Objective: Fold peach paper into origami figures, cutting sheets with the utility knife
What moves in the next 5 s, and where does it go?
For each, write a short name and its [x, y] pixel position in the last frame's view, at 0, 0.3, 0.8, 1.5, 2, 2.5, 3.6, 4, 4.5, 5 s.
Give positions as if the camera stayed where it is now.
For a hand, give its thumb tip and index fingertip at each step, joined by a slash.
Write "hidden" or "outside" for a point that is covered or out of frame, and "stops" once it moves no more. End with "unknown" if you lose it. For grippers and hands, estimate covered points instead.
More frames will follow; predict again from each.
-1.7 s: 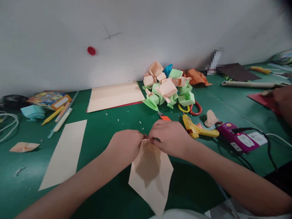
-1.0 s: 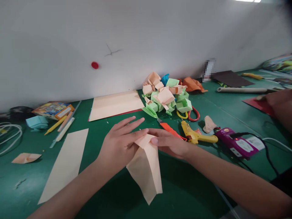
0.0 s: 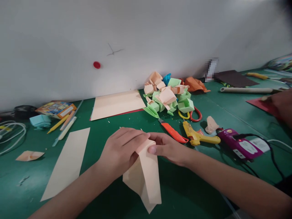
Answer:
peach paper origami box: [145, 174] [144, 170] [145, 170] [144, 173] [144, 172] [139, 171] [144, 164] [155, 161] [154, 155] [152, 151]
left hand: [143, 142]/[149, 139] [141, 142]/[149, 136] [137, 138]/[147, 131] [131, 138]/[134, 141] [134, 140]/[128, 148] [134, 138]/[132, 144] [136, 134]/[139, 136] [141, 142]/[141, 131] [144, 152]/[147, 138] [140, 148]/[141, 140]
right hand: [149, 149]/[138, 142] [146, 154]/[138, 148] [144, 151]/[136, 148] [147, 135]/[142, 130] [149, 149]/[141, 145] [150, 150]/[141, 144] [149, 147]/[144, 139] [154, 141]/[148, 141] [151, 140]/[145, 139] [158, 141]/[151, 141]

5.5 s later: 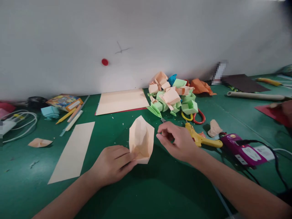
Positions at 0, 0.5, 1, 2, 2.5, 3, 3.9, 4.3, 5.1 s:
peach paper origami box: [141, 141] [141, 149] [141, 150] [146, 144] [150, 146] [151, 151] [151, 150] [152, 151] [152, 152]
left hand: [133, 159]/[136, 158] [133, 170]/[140, 158] [129, 139]/[124, 130] [140, 132]/[139, 126] [138, 131]/[140, 125] [145, 135]/[142, 138] [145, 138]/[152, 128] [142, 138]/[152, 128] [144, 140]/[150, 131]
right hand: [159, 136]/[159, 135] [151, 144]/[154, 147] [154, 140]/[149, 139] [153, 137]/[146, 138] [152, 138]/[148, 141] [150, 143]/[147, 142] [152, 143]/[149, 129] [154, 141]/[156, 142] [154, 143]/[157, 143]

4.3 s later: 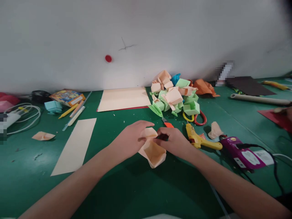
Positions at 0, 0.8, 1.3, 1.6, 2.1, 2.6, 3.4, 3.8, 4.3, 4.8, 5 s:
peach paper origami box: [152, 150] [152, 151] [154, 141] [155, 135] [157, 138] [155, 142] [154, 143] [157, 143] [156, 140] [160, 137] [159, 136]
left hand: [143, 137]/[154, 127] [145, 139]/[151, 130] [149, 136]/[140, 137] [146, 133]/[138, 134] [150, 134]/[152, 132] [145, 129]/[135, 138] [144, 132]/[137, 139] [152, 141]/[154, 138] [149, 135]/[150, 132] [154, 142]/[153, 129] [152, 138]/[151, 128]
right hand: [155, 140]/[156, 141] [154, 142]/[157, 142] [159, 135]/[163, 138] [160, 131]/[160, 130] [160, 135]/[161, 135] [159, 137]/[164, 138] [159, 136]/[165, 138] [161, 137]/[164, 138] [161, 136]/[165, 137] [164, 132]/[166, 133] [164, 132]/[167, 133]

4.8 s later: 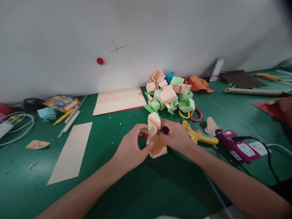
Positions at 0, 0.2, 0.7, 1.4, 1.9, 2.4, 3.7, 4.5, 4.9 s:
peach paper origami box: [156, 137] [155, 137] [153, 141] [154, 135] [152, 136] [150, 147] [144, 152] [144, 150] [146, 152]
left hand: [150, 143]/[148, 129] [148, 139]/[147, 129] [147, 139]/[148, 140] [148, 141]/[145, 144] [142, 136]/[145, 138] [148, 141]/[148, 145] [145, 143]/[142, 144] [141, 145]/[143, 143] [146, 142]/[147, 144]
right hand: [160, 131]/[162, 133] [160, 131]/[163, 132] [157, 135]/[162, 137] [160, 130]/[161, 131] [157, 133]/[156, 131] [156, 141]/[156, 142] [152, 150]/[148, 142] [153, 142]/[152, 142] [152, 147]/[146, 138]

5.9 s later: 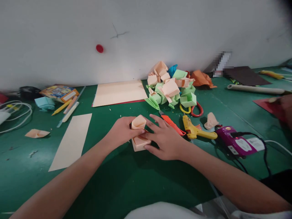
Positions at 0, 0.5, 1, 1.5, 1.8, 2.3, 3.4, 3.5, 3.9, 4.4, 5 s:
peach paper origami box: [140, 135] [140, 135] [141, 134] [139, 132] [140, 135] [140, 135] [143, 133] [143, 134] [142, 133] [147, 140] [147, 139]
left hand: [144, 130]/[141, 130] [145, 129]/[139, 128] [142, 130]/[138, 129] [139, 128]/[137, 129] [141, 128]/[137, 131] [140, 128]/[133, 130] [142, 127]/[142, 127] [142, 127]/[141, 127] [141, 128]/[143, 126] [148, 132]/[147, 131] [142, 132]/[140, 134]
right hand: [146, 147]/[142, 136] [144, 146]/[142, 134] [143, 146]/[145, 135] [142, 148]/[140, 130] [139, 147]/[138, 134] [140, 146]/[142, 134] [147, 142]/[146, 140] [147, 141]/[146, 142] [148, 143]/[145, 146] [149, 133]/[149, 128] [150, 136]/[152, 132]

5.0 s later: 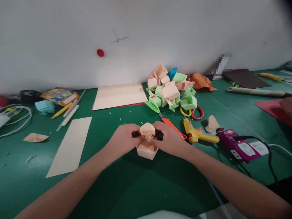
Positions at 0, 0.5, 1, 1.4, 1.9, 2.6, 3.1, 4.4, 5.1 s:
peach paper origami box: [147, 144] [149, 147] [150, 145] [150, 147] [150, 149] [149, 148] [149, 150] [151, 155] [148, 151]
left hand: [142, 137]/[140, 138] [144, 137]/[137, 146] [147, 137]/[141, 141] [148, 135]/[145, 137] [149, 135]/[149, 135] [143, 136]/[147, 137] [146, 141]/[148, 142] [141, 145]/[143, 152] [142, 140]/[140, 147]
right hand: [151, 140]/[152, 136] [154, 137]/[155, 139] [152, 135]/[161, 136] [152, 136]/[157, 138] [153, 137]/[158, 140] [153, 137]/[159, 139] [160, 139]/[152, 145] [157, 145]/[156, 148] [151, 141]/[152, 143]

